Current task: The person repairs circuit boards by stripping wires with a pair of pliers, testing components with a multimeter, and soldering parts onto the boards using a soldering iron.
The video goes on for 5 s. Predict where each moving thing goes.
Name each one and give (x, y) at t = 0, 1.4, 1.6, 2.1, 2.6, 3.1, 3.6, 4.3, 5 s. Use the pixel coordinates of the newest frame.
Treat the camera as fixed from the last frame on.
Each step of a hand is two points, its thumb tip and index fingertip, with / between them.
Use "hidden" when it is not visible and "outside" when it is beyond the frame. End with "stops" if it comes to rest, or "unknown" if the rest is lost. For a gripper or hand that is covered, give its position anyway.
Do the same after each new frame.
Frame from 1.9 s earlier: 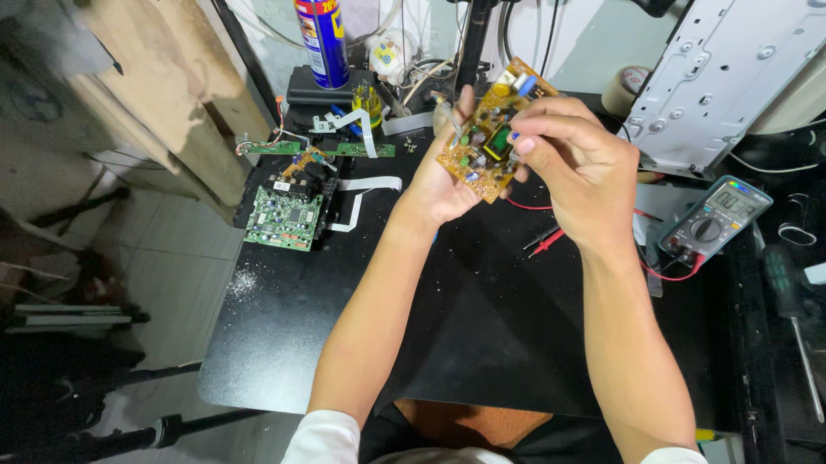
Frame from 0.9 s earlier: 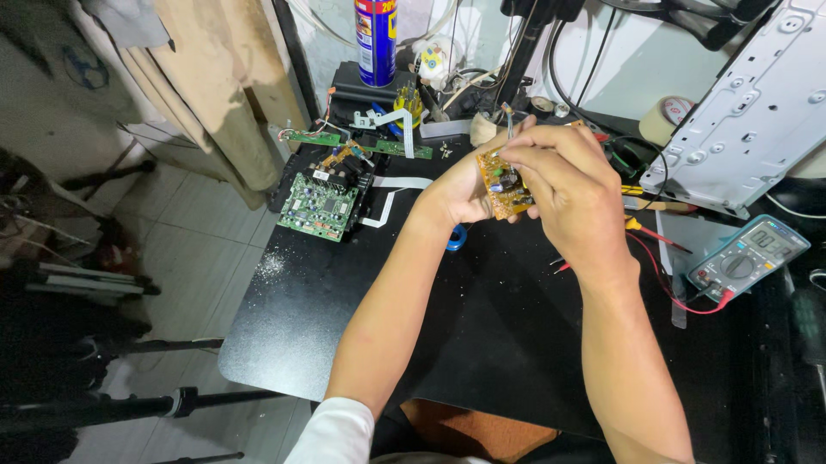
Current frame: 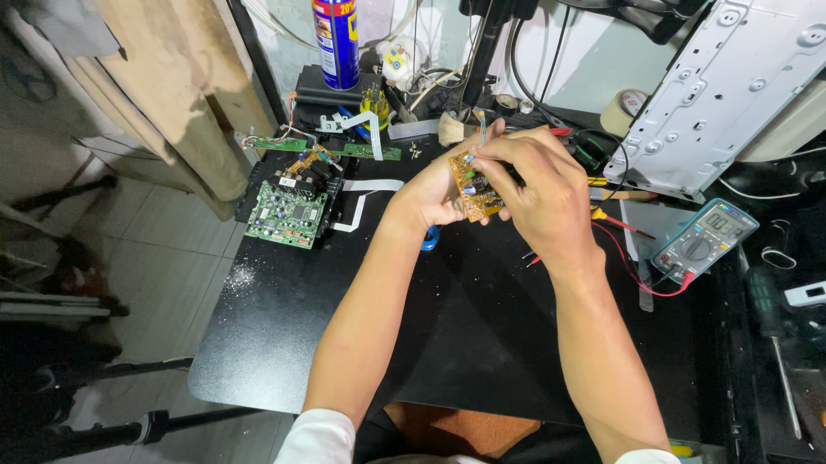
brown and green circuit board: (490, 179) (487, 180) (487, 181) (491, 179) (492, 177) (494, 178) (489, 177) (486, 161) (489, 158)
small blue capacitor: (469, 159) (469, 160) (469, 160) (470, 161) (470, 160) (471, 163) (470, 158) (458, 146) (457, 146)
left hand: (480, 125)/(511, 148) (486, 125)/(511, 163) (486, 126)/(510, 166) (483, 126)/(510, 160) (482, 124)/(510, 154) (482, 126)/(511, 155) (479, 124)/(511, 144) (465, 111)/(497, 135) (467, 111)/(498, 139)
right hand: (477, 164)/(486, 148) (478, 171)/(483, 158) (478, 171)/(480, 157) (477, 169)/(491, 155) (482, 163)/(493, 154) (480, 165)/(491, 154) (490, 168)/(484, 156) (457, 222)/(470, 141) (471, 197)/(474, 143)

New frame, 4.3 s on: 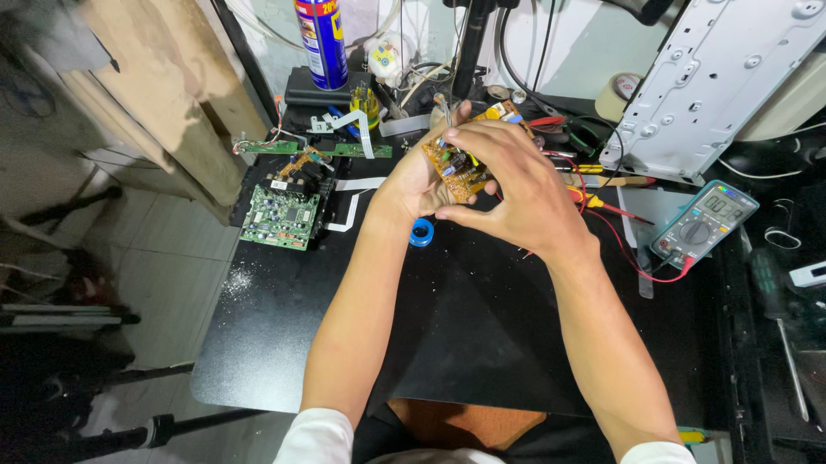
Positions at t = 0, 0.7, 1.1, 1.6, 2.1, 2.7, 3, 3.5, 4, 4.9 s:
brown and green circuit board: (475, 153) (476, 151) (474, 151) (474, 153) (470, 149) (472, 151) (473, 152) (475, 153) (476, 153) (565, 66)
small blue capacitor: (441, 140) (441, 141) (442, 141) (444, 141) (445, 140) (451, 146) (451, 148) (457, 147) (455, 143) hidden
left hand: (450, 104)/(485, 127) (452, 104)/(485, 131) (456, 100)/(486, 132) (458, 97)/(490, 133) (451, 91)/(491, 129) (458, 95)/(490, 116) (462, 96)/(487, 121) (465, 98)/(487, 119) (465, 97)/(488, 124) (471, 97)/(449, 77)
right hand: (446, 217)/(453, 135) (458, 192)/(456, 137) (459, 193)/(457, 137) (460, 186)/(463, 134) (461, 184)/(472, 124) (462, 190)/(464, 146) (467, 190)/(465, 143) (465, 188)/(474, 140) (466, 186)/(468, 140) (578, 112)/(606, 74)

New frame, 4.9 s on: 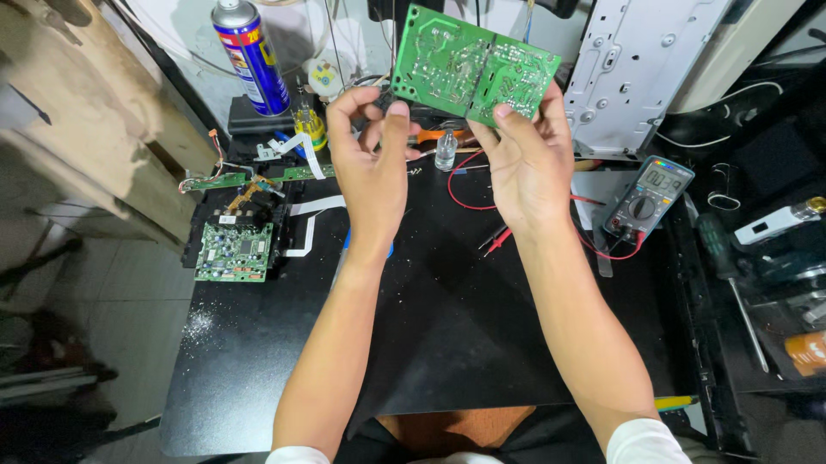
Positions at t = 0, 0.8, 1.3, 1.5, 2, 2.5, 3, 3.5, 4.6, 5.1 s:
brown and green circuit board: (475, 70) (454, 80) (447, 156) (449, 206) (439, 223) (437, 234) stops
left hand: (399, 107)/(377, 90) (387, 103)/(372, 66) (403, 151)/(388, 135) (416, 205)/(404, 203) (412, 221)/(396, 222) (409, 231)/(390, 219) (421, 210)/(411, 202) outside outside outside
right hand: (502, 110)/(524, 70) (541, 85)/(498, 70) (507, 154)/(494, 140) (494, 200)/(487, 188) (480, 219)/(484, 203) (476, 231)/(481, 217) (524, 198)/(527, 188) outside outside outside

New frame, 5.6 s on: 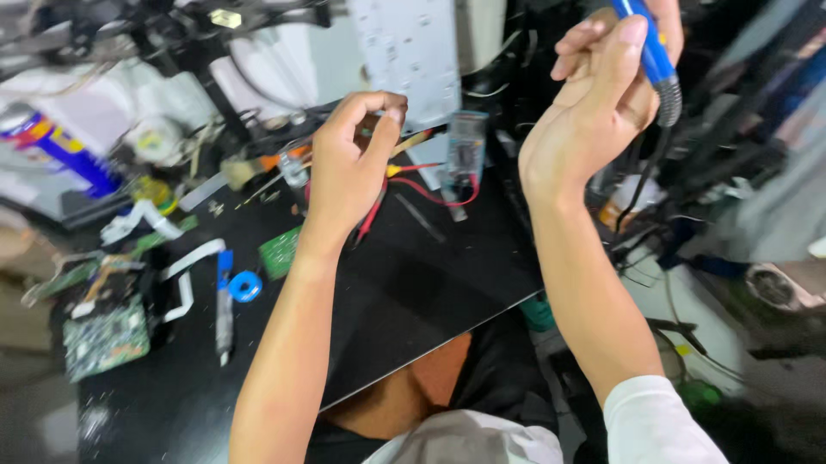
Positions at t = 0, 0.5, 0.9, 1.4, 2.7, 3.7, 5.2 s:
blue-handled soldering iron: (636, 21) (341, 107) (315, 157) (334, 173) (334, 180) hidden (335, 183)
blue solder wire spool: (244, 286) (244, 286) (154, 298) (136, 258) (172, 242) stops
left hand: (396, 114)/(400, 104) (227, 260)/(212, 238) (207, 299)/(197, 285) (198, 248)/(195, 241) (232, 245)/(231, 232) stops
right hand: (639, 34)/outside (375, 101)/(358, 95) (341, 136)/(329, 148) (354, 146)/(346, 161) (350, 153)/(346, 171) unknown

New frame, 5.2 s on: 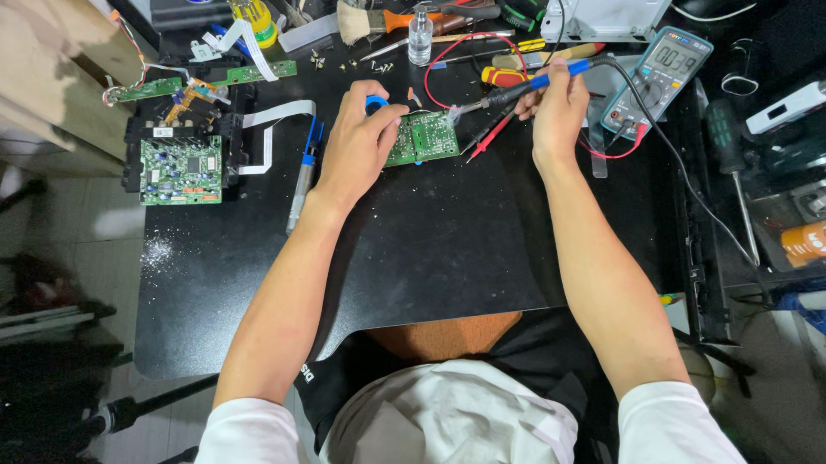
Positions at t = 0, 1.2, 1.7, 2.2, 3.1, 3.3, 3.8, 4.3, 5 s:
blue-handled soldering iron: (525, 88) (527, 83) (526, 83) (527, 82) (516, 55) (514, 57) (512, 62) stops
right hand: (563, 60)/(542, 78) (571, 55)/(547, 72) (568, 55)/(544, 75) (570, 52)/(546, 74) (550, 26)/(563, 13) (549, 26)/(562, 9) (544, 30)/(553, 11) stops

